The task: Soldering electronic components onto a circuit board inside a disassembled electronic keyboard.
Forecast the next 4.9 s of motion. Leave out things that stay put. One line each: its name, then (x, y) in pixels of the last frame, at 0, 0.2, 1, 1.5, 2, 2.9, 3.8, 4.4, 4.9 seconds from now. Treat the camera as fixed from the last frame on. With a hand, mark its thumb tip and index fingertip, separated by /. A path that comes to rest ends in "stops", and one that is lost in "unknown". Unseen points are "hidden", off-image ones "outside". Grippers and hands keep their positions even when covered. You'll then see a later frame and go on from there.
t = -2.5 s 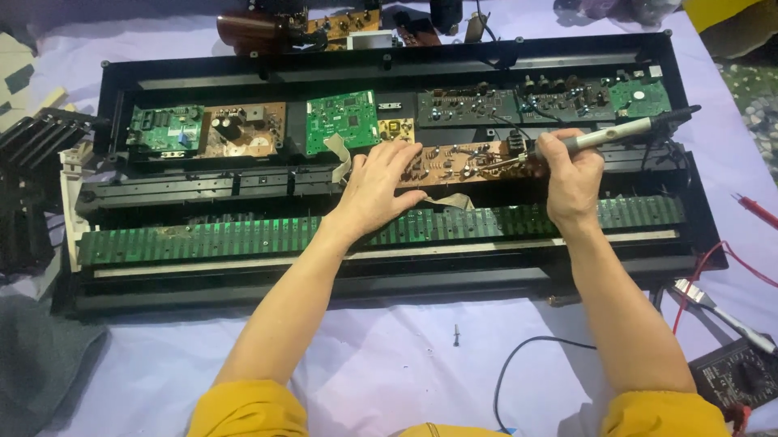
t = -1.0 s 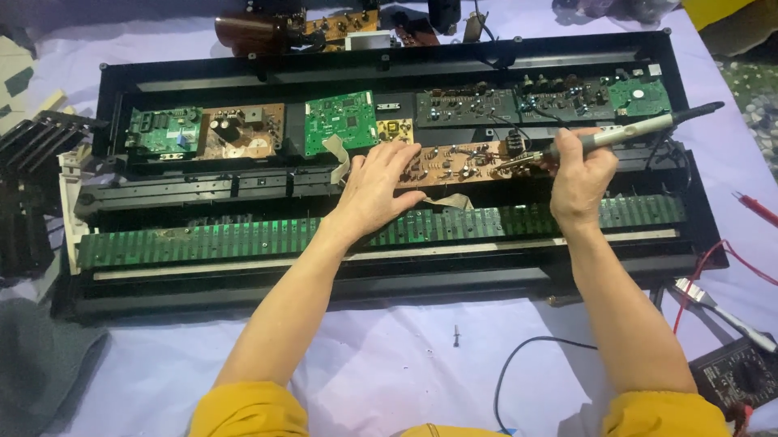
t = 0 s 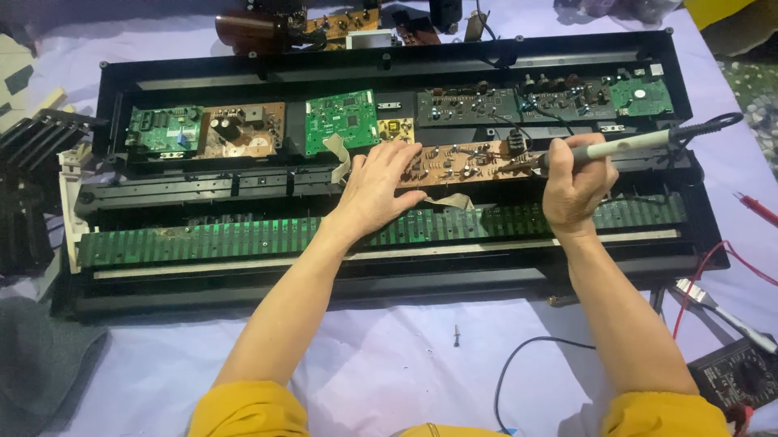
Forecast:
soldering iron with light grey handle: (611, 147) (612, 141) (614, 147) (627, 142) (624, 140) (618, 134) (592, 144) (589, 149) (586, 148)
left hand: (422, 197)/(420, 147) (422, 198)/(420, 146) (422, 198)/(420, 147) (422, 198)/(419, 148) (422, 199)/(419, 149) (423, 199)/(420, 148) (421, 201)/(419, 149) (419, 187)/(413, 145) (410, 185)/(415, 152)
right hand: (557, 138)/(557, 149) (557, 136)/(558, 146) (560, 139)/(558, 150) (574, 133)/(572, 145) (569, 134)/(567, 148) (567, 129)/(562, 145) (532, 136)/(535, 141) (537, 140)/(533, 142) (529, 144)/(529, 146)

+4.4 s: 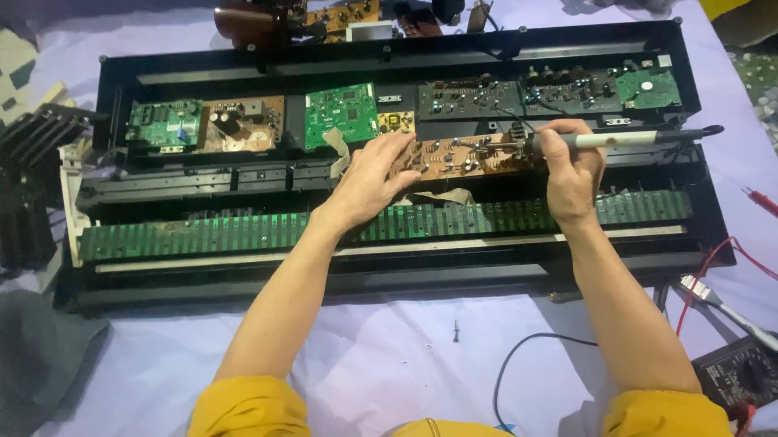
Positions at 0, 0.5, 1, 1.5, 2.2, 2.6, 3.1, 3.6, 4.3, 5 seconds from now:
soldering iron with light grey handle: (596, 140) (593, 139) (592, 139) (590, 141) (583, 146) (575, 156) (574, 157) (569, 158) (557, 167) (559, 167)
left hand: (420, 178)/(414, 135) (411, 177)/(417, 142) (413, 176)/(420, 149) (413, 176)/(419, 157) (413, 176)/(418, 158) (412, 176)/(418, 158) (411, 176)/(416, 158) (411, 177)/(416, 157) (411, 178)/(418, 152) (411, 181)/(413, 157)
right hand: (542, 130)/(538, 133) (534, 134)/(533, 137) (535, 133)/(532, 137) (533, 135)/(529, 138) (522, 144)/(519, 142) (516, 153)/(515, 149) (517, 153)/(517, 149) (517, 155)/(517, 148) (500, 166)/(503, 152) (507, 163)/(505, 153)

